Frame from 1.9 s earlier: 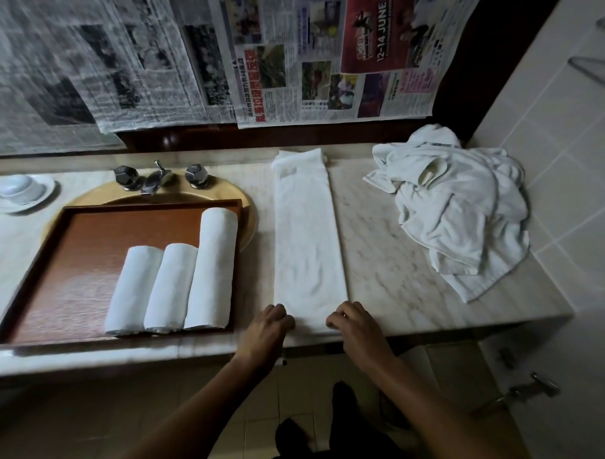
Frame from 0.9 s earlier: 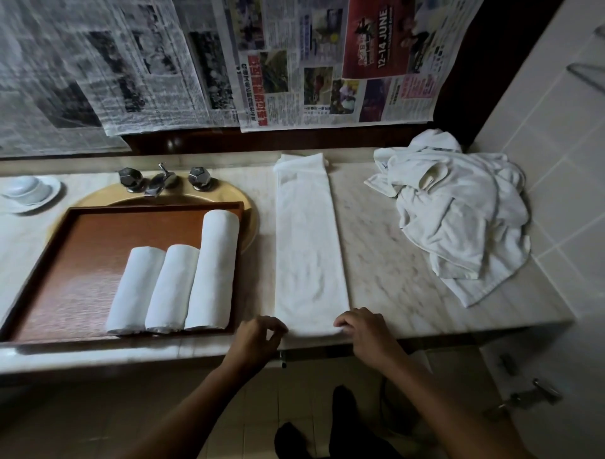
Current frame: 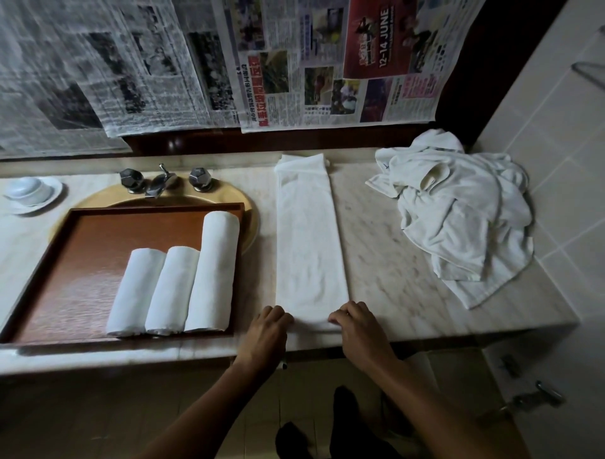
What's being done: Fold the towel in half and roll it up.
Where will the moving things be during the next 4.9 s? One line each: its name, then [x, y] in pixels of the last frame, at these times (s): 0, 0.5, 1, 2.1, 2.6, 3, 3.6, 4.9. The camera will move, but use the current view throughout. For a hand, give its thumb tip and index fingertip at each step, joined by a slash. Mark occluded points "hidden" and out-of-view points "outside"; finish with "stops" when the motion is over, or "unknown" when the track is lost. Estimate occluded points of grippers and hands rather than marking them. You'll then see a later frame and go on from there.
left hand: [279, 334]/[291, 326] [277, 332]/[286, 324] [281, 320]/[280, 319] [283, 348]/[292, 322] [288, 321]/[285, 312] [288, 311]/[284, 312] [284, 337]/[288, 307] [294, 335]/[297, 303]
right hand: [352, 334]/[334, 323] [353, 330]/[336, 319] [351, 332]/[331, 315] [350, 337]/[326, 319] [335, 323]/[336, 316] [334, 335]/[317, 317] [346, 329]/[318, 311] [329, 341]/[314, 308]

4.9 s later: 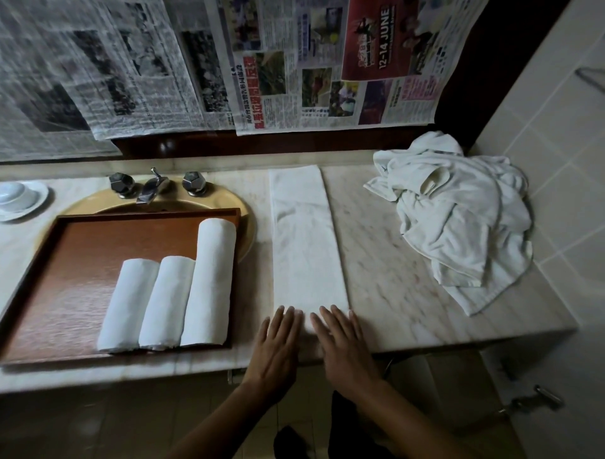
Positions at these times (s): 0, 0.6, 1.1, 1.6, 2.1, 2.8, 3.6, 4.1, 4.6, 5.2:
white hand towel: [305, 255] [305, 263] [306, 265] [305, 262] [306, 272] [307, 271] [306, 261] [306, 262] [305, 260] [305, 254]
left hand: [293, 347]/[297, 313] [297, 340]/[299, 326] [296, 326]/[291, 328] [299, 346]/[300, 314] [288, 357]/[294, 330] [291, 342]/[288, 318] [317, 333]/[305, 308] [323, 317]/[302, 310] stops
right hand: [330, 352]/[314, 318] [337, 346]/[327, 322] [334, 371]/[316, 334] [334, 349]/[317, 310] [341, 348]/[330, 321] [340, 375]/[319, 330] [324, 303]/[314, 283] [273, 228]/[269, 212] [301, 232]/[303, 219] [328, 265]/[320, 260]

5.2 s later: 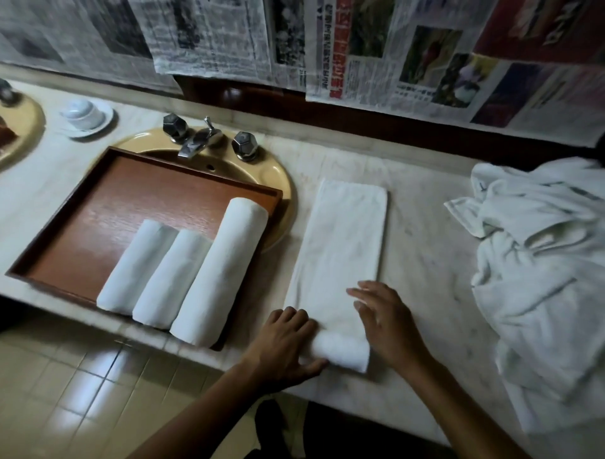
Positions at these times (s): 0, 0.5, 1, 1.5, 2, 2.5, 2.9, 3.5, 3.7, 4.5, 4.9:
white hand towel: [337, 276] [330, 286] [328, 302] [329, 297] [332, 292] [332, 286] [334, 280] [331, 296] [329, 305] [331, 295] [331, 288]
left hand: [331, 360]/[313, 335] [292, 367]/[297, 323] [280, 379]/[284, 342] [285, 357]/[280, 331] [291, 338]/[295, 312] [300, 344]/[303, 307] [308, 364]/[317, 317] [307, 354]/[307, 315] [301, 358]/[297, 336] [306, 312]/[296, 309] [307, 362]/[320, 314]
right hand: [359, 302]/[352, 290] [343, 389]/[335, 343] [334, 403]/[340, 365] [345, 381]/[348, 352] [343, 376]/[332, 340] [336, 369]/[335, 327] [334, 365]/[336, 319] [339, 365]/[342, 326] [331, 383]/[351, 349] [344, 371]/[336, 332] [342, 364]/[340, 319]

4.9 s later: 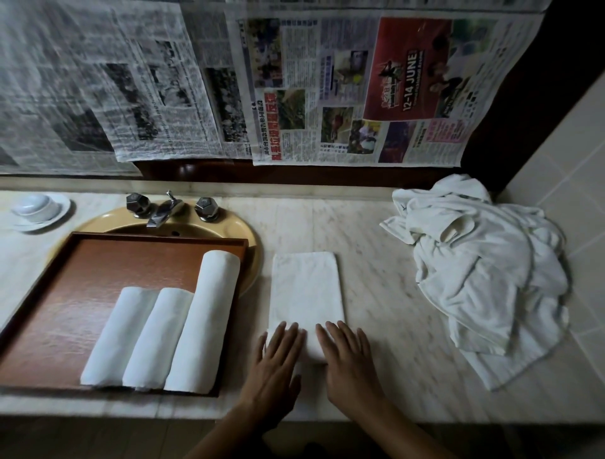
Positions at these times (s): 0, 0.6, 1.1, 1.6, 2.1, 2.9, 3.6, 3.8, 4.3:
white hand towel: [306, 309] [308, 334] [307, 334] [306, 326] [305, 335] [306, 337] [305, 338] [305, 334] [293, 326]
left hand: [301, 382]/[302, 334] [297, 380]/[287, 342] [291, 359]/[283, 355] [291, 344]/[278, 331] [302, 369]/[289, 346] [299, 343]/[285, 344] [305, 370]/[299, 342] [302, 351]/[293, 323] [282, 329]/[262, 312]
right hand: [331, 373]/[320, 334] [345, 387]/[325, 342] [331, 397]/[313, 353] [326, 383]/[312, 338] [323, 377]/[314, 340] [335, 393]/[312, 342] [328, 377]/[307, 330] [341, 394]/[308, 336] [321, 341]/[300, 303]

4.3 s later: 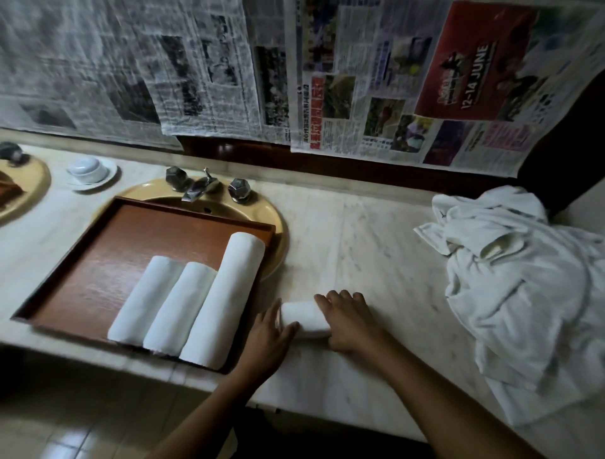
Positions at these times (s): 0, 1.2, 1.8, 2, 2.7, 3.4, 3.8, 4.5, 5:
white hand towel: [308, 319] [205, 326] outside outside outside outside outside stops
brown wooden tray: [156, 277] [156, 277] [156, 277] [156, 277] [156, 277] [156, 277] [156, 277] [176, 261] [182, 253]
right hand: [334, 339]/[319, 298] [291, 289]/[290, 278] [116, 236]/[140, 241] [89, 239]/[111, 236] [113, 237]/[137, 251] [115, 313]/[140, 268] [156, 285]/[175, 264] [221, 275]/[249, 284] [212, 295]/[252, 272]

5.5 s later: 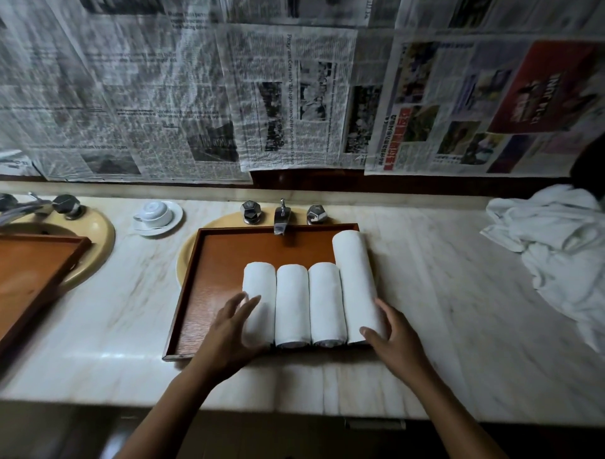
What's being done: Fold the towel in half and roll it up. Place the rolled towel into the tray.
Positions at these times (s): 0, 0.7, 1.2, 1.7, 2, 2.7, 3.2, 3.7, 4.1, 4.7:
white hand towel: [548, 224] [548, 224] [548, 224] [567, 218] [602, 220] [496, 316] [500, 417] [494, 442] [503, 414] [474, 400]
left hand: [269, 347]/[259, 297] [413, 278]/[411, 263] [522, 260]/[530, 253] [547, 247]/[540, 232] outside outside/[592, 221] outside/[589, 399] [504, 379]/[527, 373] [446, 348]/[453, 350] [426, 335]/[417, 343]
right hand: [363, 329]/[377, 299] [496, 318]/[500, 299] [595, 261]/outside outside outside [556, 382]/[543, 373] outside outside outside outside

